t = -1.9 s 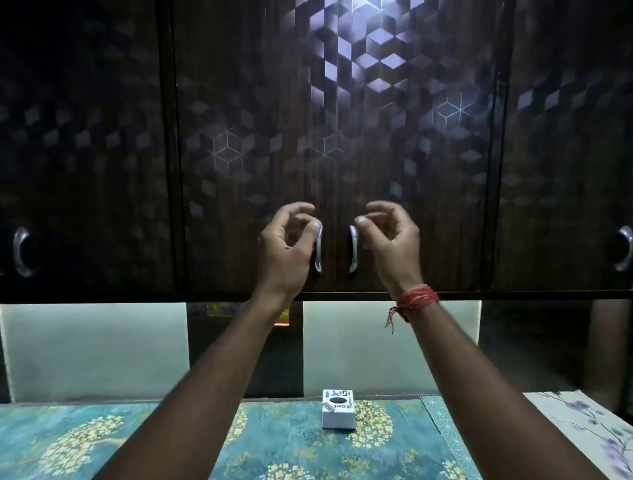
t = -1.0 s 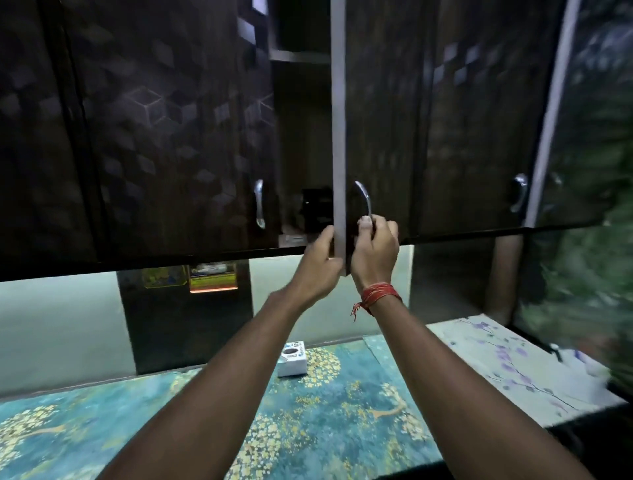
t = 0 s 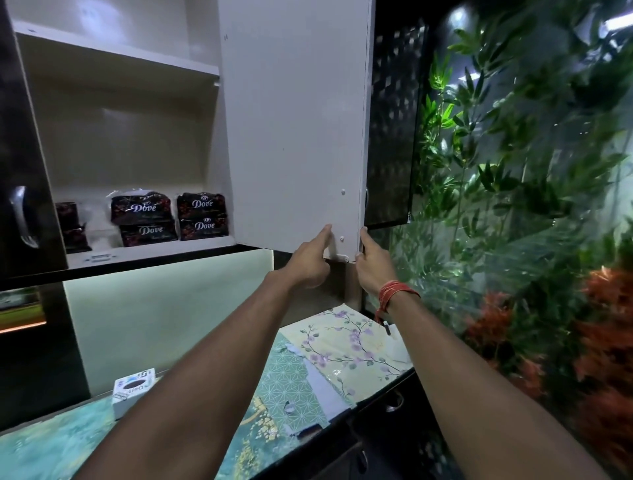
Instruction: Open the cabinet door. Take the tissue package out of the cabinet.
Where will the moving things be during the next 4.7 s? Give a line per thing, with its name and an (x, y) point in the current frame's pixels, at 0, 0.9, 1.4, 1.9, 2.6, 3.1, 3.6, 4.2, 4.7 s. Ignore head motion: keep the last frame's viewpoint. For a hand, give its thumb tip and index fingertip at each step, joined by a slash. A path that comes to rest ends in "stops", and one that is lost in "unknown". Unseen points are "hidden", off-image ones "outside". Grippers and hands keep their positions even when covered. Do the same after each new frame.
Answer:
dark cabinet door: (297, 124) (126, 175) (126, 175) hidden hidden (78, 125) (113, 114) (167, 128) (218, 135)
dark cabinet door: (22, 148) outside outside hidden hidden hidden hidden hidden hidden
left hand: (315, 268)/(328, 225) (23, 245)/(12, 209) outside unknown
right hand: (361, 254)/(360, 227) (49, 231)/(43, 220) (33, 214)/outside outside outside outside/(20, 174) outside/(57, 183) (97, 233)/(142, 197) (170, 235)/(196, 202)

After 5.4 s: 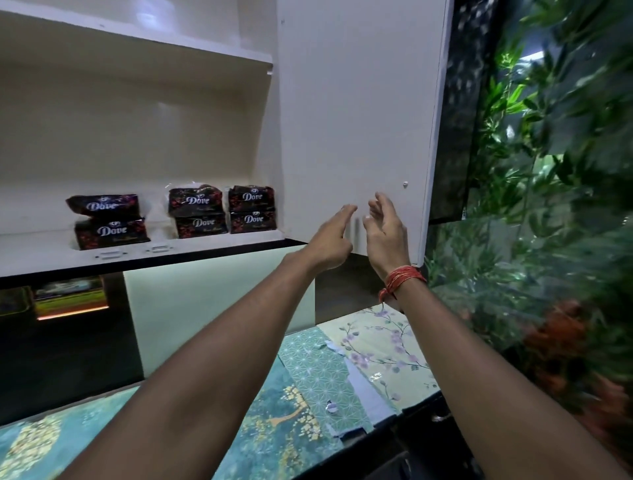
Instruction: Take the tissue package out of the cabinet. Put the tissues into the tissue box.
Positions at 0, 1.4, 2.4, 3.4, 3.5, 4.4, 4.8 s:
dark cabinet door: (361, 124) (285, 193) hidden hidden hidden hidden hidden
Dove plastic tissue package: (104, 206) (100, 204) (124, 319) (137, 403) (137, 404) (122, 417) (109, 413)
stack of white tissues: hidden hidden (110, 300) (131, 383) (132, 384) (138, 354) (130, 398)
left hand: (338, 245)/(350, 206) (72, 190)/(62, 206) (102, 372)/(76, 352) (128, 455)/(134, 438) (122, 459)/(127, 440) (100, 455)/(89, 459) (104, 435)/(86, 430)
right hand: (368, 217)/(376, 194) (124, 186)/(136, 198) (143, 344)/(151, 320) (144, 415)/(154, 409) (150, 414)/(159, 411) (173, 375)/(174, 372) (156, 415)/(171, 409)

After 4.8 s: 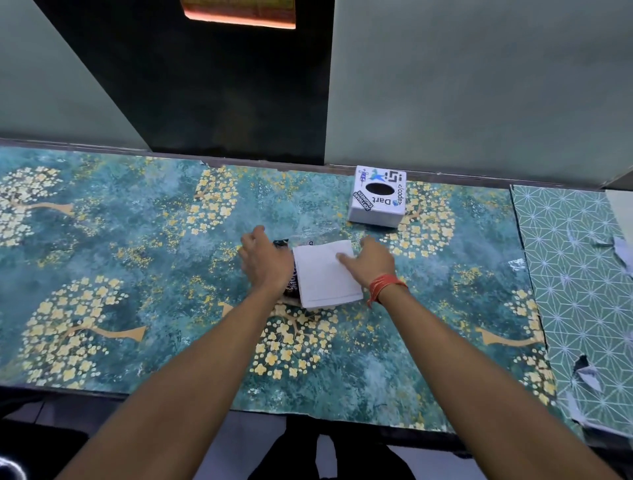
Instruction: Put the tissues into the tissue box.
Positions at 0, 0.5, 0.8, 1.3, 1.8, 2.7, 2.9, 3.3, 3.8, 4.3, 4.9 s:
Dove plastic tissue package: (293, 265) (301, 294) stops
stack of white tissues: (326, 274) (333, 289) (333, 289) (333, 289) (333, 289) (333, 289) (333, 289) (333, 289) (328, 281) (337, 275) (336, 261)
white printed tissue box: (378, 196) (377, 205) (387, 221) (393, 261) (386, 258) (384, 256) (386, 257) (391, 256) (397, 266) (408, 276) (355, 298)
grey square tissue box base: hidden hidden (362, 225) (375, 262) (366, 264) (364, 265) (346, 263) (267, 254) (261, 289) stops
left hand: (281, 249)/(262, 229) (348, 216)/(328, 196) (375, 227)/(358, 198) (387, 267)/(367, 241) (374, 259)/(362, 269) (373, 256)/(369, 261) (350, 253)/(353, 259) (298, 255)/(247, 253) (308, 263)/(291, 259) (346, 284)/(316, 279) (334, 268)/(340, 261)
right hand: (340, 254)/(357, 248) (369, 210)/(373, 197) (404, 214)/(392, 221) (410, 221)/(400, 243) (384, 243)/(393, 242) (381, 229)/(384, 238) (399, 227)/(394, 248) (422, 228)/(407, 234) (433, 240)/(412, 242) (444, 253)/(423, 254) (382, 269)/(360, 277)

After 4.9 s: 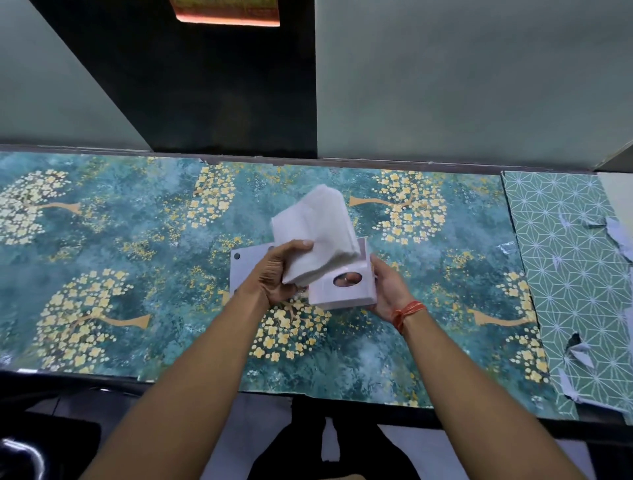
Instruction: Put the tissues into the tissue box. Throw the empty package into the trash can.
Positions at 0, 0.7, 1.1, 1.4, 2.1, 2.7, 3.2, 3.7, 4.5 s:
stack of white tissues: (316, 236) (350, 266) (346, 270) (346, 270) (344, 271) (342, 271) (340, 272) (348, 276) hidden
grey square tissue box base: (249, 267) (249, 267) (249, 267) (249, 267) (249, 267) (249, 267) (249, 267) (255, 272) (344, 275)
left hand: (320, 249)/(327, 242) (335, 252)/(329, 254) (326, 264)/(320, 265) (326, 267)/(314, 263) (336, 279)/(335, 259) (336, 282)/(330, 245) (336, 294)/(327, 255) (243, 263)/(234, 256) (323, 275)/(325, 278)
right hand: (371, 254)/(351, 262) (367, 254)/(372, 251) (361, 258)/(373, 254) (359, 262)/(380, 257) (356, 278)/(349, 257) (353, 274)/(353, 256) (350, 285)/(347, 259) (274, 272)/(277, 263) (372, 266)/(374, 267)

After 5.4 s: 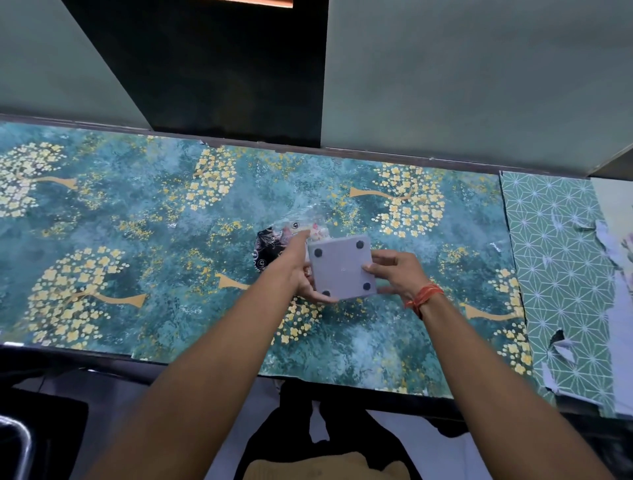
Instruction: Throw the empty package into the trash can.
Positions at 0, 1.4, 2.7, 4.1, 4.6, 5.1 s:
Dove plastic tissue package: (285, 240) (285, 240) (318, 272) outside (478, 439) (480, 452)
white printed tissue box: (339, 272) (361, 178) (356, 182) hidden hidden hidden
left hand: (317, 232)/(329, 260) (342, 180)/(349, 175) (274, 248)/(297, 254) (447, 478)/(452, 479) (438, 428)/(444, 411) (448, 421)/(452, 412)
right hand: (364, 269)/(363, 256) (379, 176)/(375, 177) (364, 261)/(366, 260) outside (466, 434)/(471, 421) (460, 428)/(465, 420)

